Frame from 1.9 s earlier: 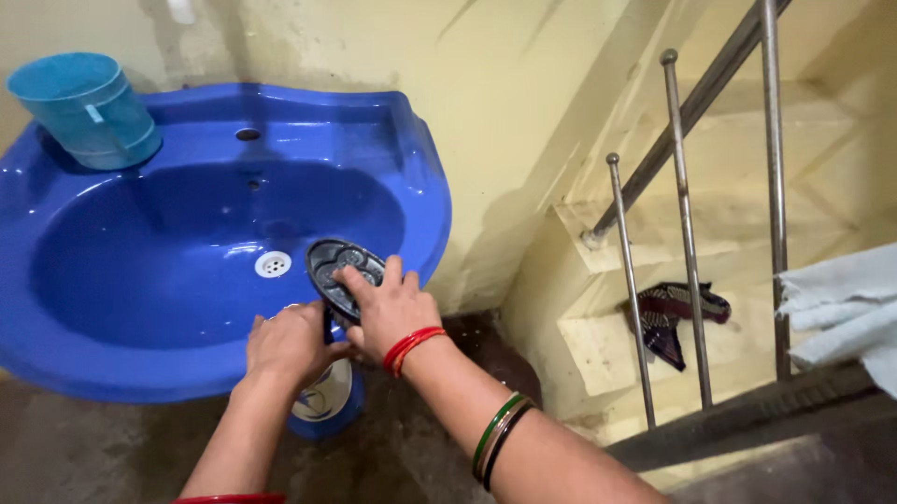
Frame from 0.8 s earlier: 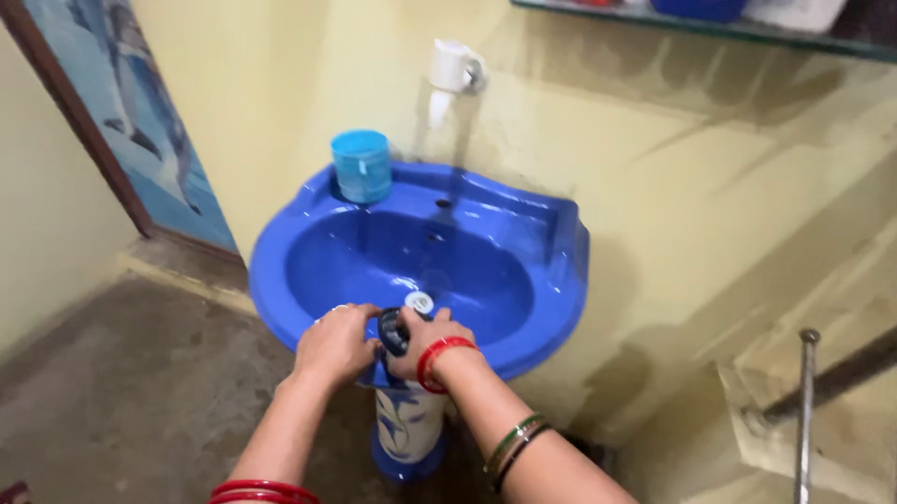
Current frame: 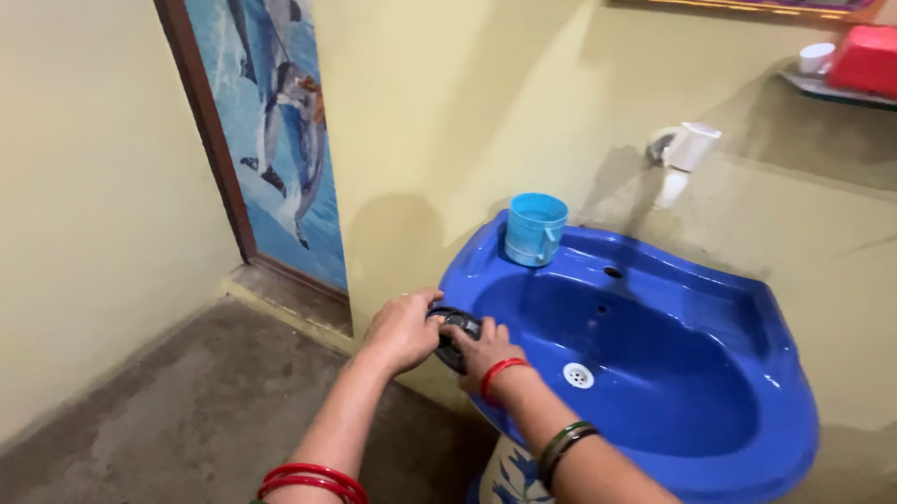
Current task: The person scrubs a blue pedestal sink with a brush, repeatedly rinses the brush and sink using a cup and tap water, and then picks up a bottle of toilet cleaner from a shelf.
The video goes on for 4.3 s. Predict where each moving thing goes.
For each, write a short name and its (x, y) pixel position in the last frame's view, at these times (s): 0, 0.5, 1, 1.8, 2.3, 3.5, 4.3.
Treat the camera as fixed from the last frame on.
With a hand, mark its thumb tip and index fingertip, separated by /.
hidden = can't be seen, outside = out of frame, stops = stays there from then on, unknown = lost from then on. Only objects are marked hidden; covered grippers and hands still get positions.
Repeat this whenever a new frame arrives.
black oval scrub brush: (457, 337) (494, 375) (491, 380) (612, 404) (600, 377) (555, 369) (555, 369)
left hand: (439, 319)/(437, 295) (465, 336)/(460, 309) (475, 394)/(472, 357) (603, 370)/(575, 335) (636, 347)/(594, 329) (573, 167)/(553, 156) (561, 167)/(555, 162)
right hand: (462, 384)/(446, 330) (516, 416)/(482, 363) (504, 435)/(486, 373) (606, 403)/(608, 380) (598, 339)/(582, 353) (579, 181)/(575, 178) (557, 193)/(560, 193)

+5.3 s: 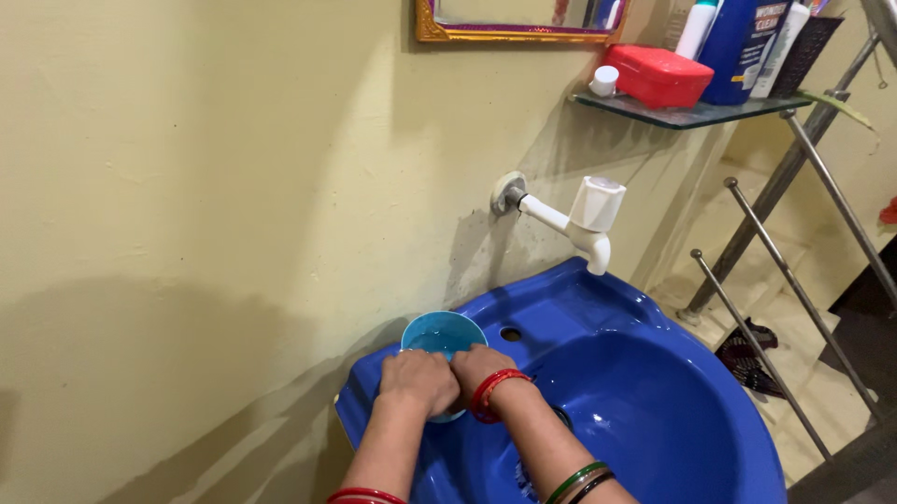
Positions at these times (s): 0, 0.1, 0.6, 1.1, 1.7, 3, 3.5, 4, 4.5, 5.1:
light blue plastic mug: (443, 357) (442, 356) (540, 349) (671, 300) (660, 240) (624, 248) (685, 273) (740, 319) (815, 412) outside
left hand: (440, 373)/(435, 374) (444, 373)/(433, 378) (534, 373)/(524, 347) (646, 321)/(629, 296) (588, 267)/(564, 236) (569, 260)/(564, 248) (620, 299)/(611, 288) (649, 361)/(651, 337) (698, 426)/(696, 396) outside
right hand: (454, 406)/(459, 378) (458, 411)/(462, 381) (554, 371)/(547, 341) (661, 312)/(660, 268) (643, 254)/(655, 220) (617, 267)/(616, 236) (678, 290)/(678, 261) (735, 340)/(730, 309) (810, 433)/(792, 391) outside

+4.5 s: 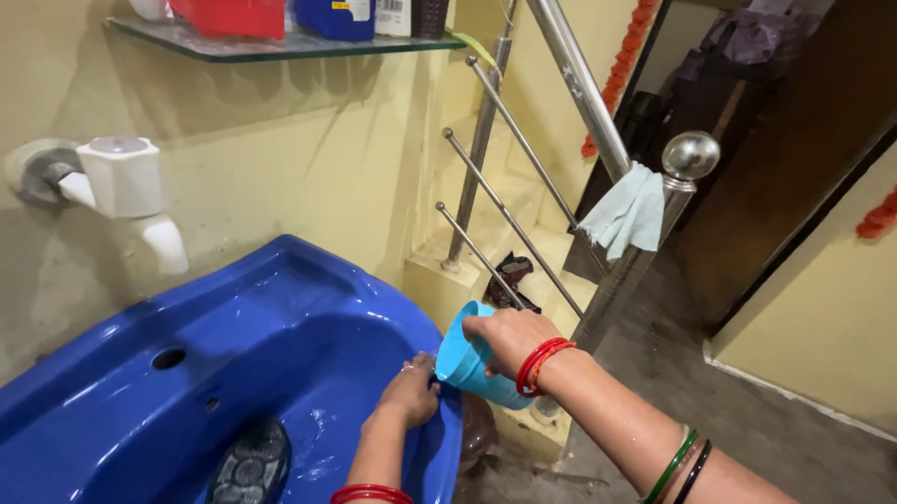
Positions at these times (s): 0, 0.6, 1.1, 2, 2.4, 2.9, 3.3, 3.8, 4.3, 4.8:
light blue plastic mug: (478, 357) outside outside outside outside outside outside outside outside outside
left hand: (433, 386)/(435, 354) outside/(391, 490) outside outside outside outside outside (44, 457)/(39, 449) (83, 429)/(89, 437) outside/(25, 324)
right hand: (489, 374)/(475, 335) outside/(428, 480) outside outside outside outside outside outside outside outside

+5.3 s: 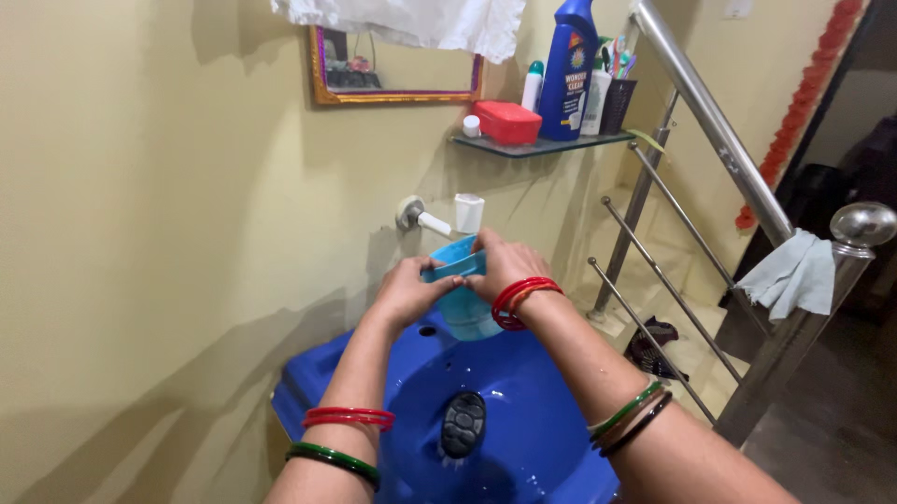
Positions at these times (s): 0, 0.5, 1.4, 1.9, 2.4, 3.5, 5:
light blue plastic mug: (467, 288) (481, 301) (506, 312) (497, 294) (495, 293) (498, 290) (484, 322)
white faceted tap knob: (468, 213) (468, 213) (468, 213) (489, 212) (482, 211) (486, 223) (486, 220)
left hand: (460, 283)/(443, 269) (477, 284)/(465, 280) (507, 241)/(474, 203) (515, 230)/(491, 202) (515, 230)/(472, 206) (516, 244)/(476, 215) (512, 239)/(477, 215)
right hand: (467, 283)/(480, 247) (486, 304)/(506, 280) (508, 323)/(527, 301) (498, 307)/(515, 287) (498, 304)/(512, 284) (504, 298)/(513, 276) (499, 336)/(508, 318)

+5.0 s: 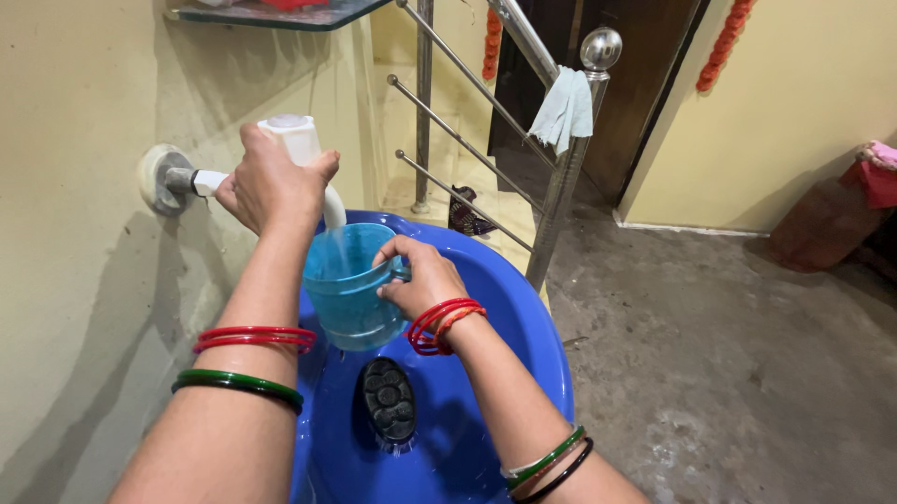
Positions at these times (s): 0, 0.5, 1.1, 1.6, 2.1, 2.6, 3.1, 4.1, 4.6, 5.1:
light blue plastic mug: (353, 286) (352, 286) (345, 279) (340, 277) (337, 275) (334, 276) (340, 275) (343, 278) (344, 283) (353, 281)
left hand: (337, 159)/(267, 136) (340, 163)/(268, 138) (340, 201)/(263, 142) (326, 256)/(311, 241) (319, 263)/(304, 226) (317, 264)/(284, 227) (325, 267)/(284, 231) (323, 273)/(288, 229) (323, 278)/(292, 233) (321, 206)/(228, 187)
right hand: (380, 293)/(381, 266) (374, 295)/(376, 263) (368, 287)/(373, 254) (364, 287)/(366, 254) (362, 287)/(367, 255) (361, 292)/(367, 258) (364, 296)/(376, 256) (356, 321)/(365, 273) (354, 325)/(371, 279) (349, 300)/(352, 259)

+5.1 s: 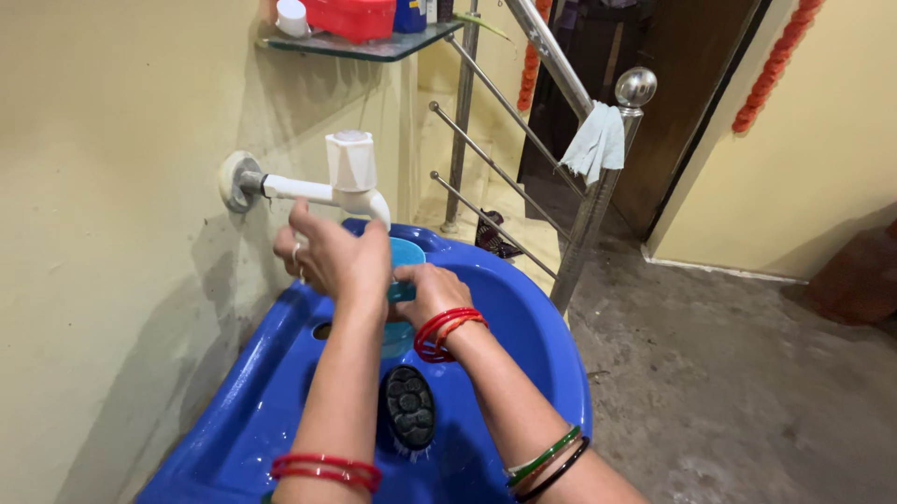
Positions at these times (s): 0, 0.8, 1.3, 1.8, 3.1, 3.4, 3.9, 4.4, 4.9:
black oval scrub brush: (409, 407) (409, 407) (409, 407) (409, 407) (409, 407) (409, 407) (409, 407) (415, 368) (422, 389)
light blue plastic mug: (395, 295) (393, 282) (373, 290) (385, 279) (426, 295) (444, 327) (452, 365) (444, 369) (456, 364)
white faceted tap knob: (350, 160) (365, 162) (371, 158) (357, 159) (350, 172) (350, 172) (350, 172) (350, 172) hidden
left hand: (373, 223)/(294, 203) (403, 169)/(346, 141) (400, 180)/(384, 136) (374, 165)/(325, 120) (424, 272)/(348, 261) (442, 321)/(422, 305) (447, 369)/(431, 361) (431, 389)/(381, 398) (419, 413)/(374, 439)
right hand: (392, 313)/(395, 275) (398, 310)/(393, 278) (382, 311)/(400, 291) (389, 296)/(410, 273) (440, 316)/(448, 297) (454, 347)/(462, 329) (465, 393)/(469, 374) (460, 386)/(461, 363) (463, 401)/(462, 366)

